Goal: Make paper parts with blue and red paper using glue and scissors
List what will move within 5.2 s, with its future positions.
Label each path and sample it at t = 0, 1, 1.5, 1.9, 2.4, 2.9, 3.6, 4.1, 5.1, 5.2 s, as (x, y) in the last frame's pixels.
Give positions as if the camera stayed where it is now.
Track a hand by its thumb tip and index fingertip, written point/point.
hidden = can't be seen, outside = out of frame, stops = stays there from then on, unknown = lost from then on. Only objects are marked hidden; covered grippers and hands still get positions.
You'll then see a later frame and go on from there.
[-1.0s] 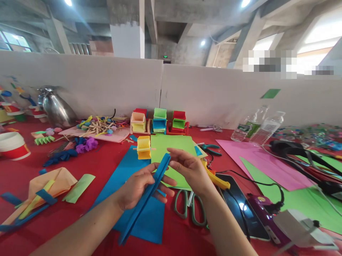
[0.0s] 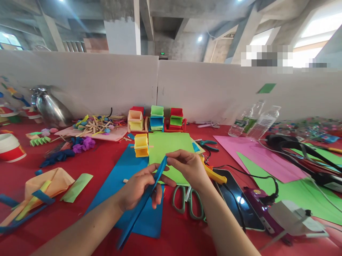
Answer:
blue paper strip: (145, 198) (145, 205) (143, 207) (136, 174) (124, 151) (130, 149) (137, 149) (148, 161) (149, 163) (151, 163)
left hand: (156, 182)/(167, 169) (165, 175)/(167, 176) (165, 177)/(166, 181) (154, 163)/(163, 163) (147, 157)/(151, 153) (148, 158)/(152, 155) (142, 155)/(148, 148) (149, 162)/(154, 159) (153, 166)/(157, 160) (149, 165)/(154, 156)
right hand: (167, 159)/(166, 157) (161, 166)/(163, 158) (162, 164)/(163, 162) (174, 154)/(176, 154) (163, 158)/(166, 159) (154, 166)/(158, 165) (157, 166)/(161, 168) (151, 171)/(155, 172) (153, 166)/(160, 174) (155, 166)/(161, 173)

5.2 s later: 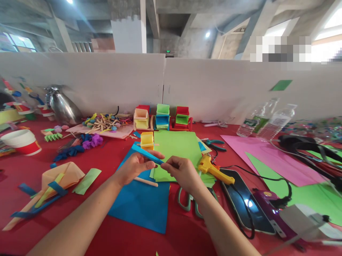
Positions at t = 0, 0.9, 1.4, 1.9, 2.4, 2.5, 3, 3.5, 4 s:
left hand: (156, 162)/(160, 154) (158, 161)/(158, 159) (153, 160)/(156, 156) (153, 160)/(156, 157) (153, 159)/(159, 157) (154, 162)/(160, 157) (157, 161)/(159, 157) (158, 160)/(162, 158) (153, 153)/(158, 155)
right hand: (161, 164)/(167, 171) (159, 165)/(164, 169) (161, 166)/(165, 170) (160, 165)/(164, 171) (161, 165)/(165, 173) (161, 164)/(166, 172) (161, 164)/(163, 172) (159, 165)/(160, 173) (159, 166)/(160, 176)

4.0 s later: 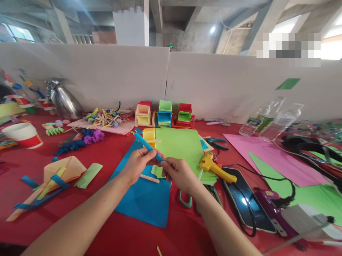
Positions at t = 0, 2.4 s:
blue paper strip: (156, 154) (139, 139)
left hand: (156, 149)/(160, 152) (140, 138)/(144, 142)
right hand: (161, 163)/(163, 173) (151, 139)/(149, 135)

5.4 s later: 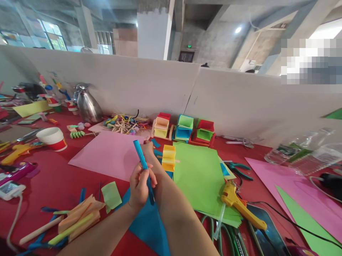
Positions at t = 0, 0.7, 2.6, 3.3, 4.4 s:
blue paper strip: (144, 169) (173, 196) hidden (185, 187) (193, 189)
light pink paper sheet: (110, 155) (169, 135) (206, 180) (211, 180) (211, 180)
left hand: (147, 168)/(151, 167) (172, 206)/(176, 205) unknown
right hand: (139, 143)/(140, 142) (208, 156)/(208, 150) (230, 206)/(235, 203) (191, 179)/(188, 182) (197, 177)/(192, 176)

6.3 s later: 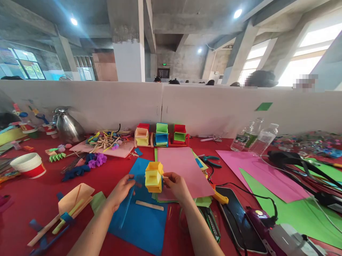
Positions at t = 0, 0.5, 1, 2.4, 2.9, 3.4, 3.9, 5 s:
blue paper strip: (130, 198) (128, 189) (135, 210) (140, 201) (129, 209) (126, 216) (138, 220) (138, 226)
wooden craft stick: (150, 206) (143, 204) (149, 210) (148, 202) (148, 202) (145, 211) (144, 214) (141, 222)
left hand: (137, 180)/(136, 177) (131, 176)/(130, 173) (137, 189)/(138, 185) (135, 178)/(136, 185) (128, 171)/(135, 178) (136, 176)/(136, 180) (142, 183)/(137, 189) (136, 208)/(139, 203)
right hand: (164, 177)/(163, 175) (150, 205)/(145, 205) (151, 209)/(141, 199) (158, 208)/(151, 207) (145, 218)/(138, 211) (148, 210)/(150, 212) (150, 213)/(149, 216) (147, 219)/(143, 222)

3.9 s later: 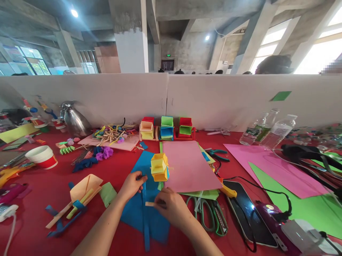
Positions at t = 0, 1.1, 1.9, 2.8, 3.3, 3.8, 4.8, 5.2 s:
blue paper strip: (145, 210) (146, 215) (147, 212) (146, 206) (142, 205) (146, 209) (147, 220) (153, 207)
wooden craft stick: (152, 204) (149, 211) (152, 214) (177, 199) stops
left hand: (149, 176)/(144, 181) (143, 199)/(146, 194) (153, 195)/(152, 189) (138, 188)/(145, 186) (138, 189)/(144, 188) (145, 200)/(150, 192) (147, 197)/(146, 194) (161, 187)/(158, 194)
right hand: (158, 204)/(156, 206) (154, 209)/(151, 212) (157, 209)/(154, 212) (151, 226)/(146, 220) (146, 221)/(148, 219) (151, 222)/(147, 219) (149, 201)/(150, 201) (162, 187)/(164, 191)

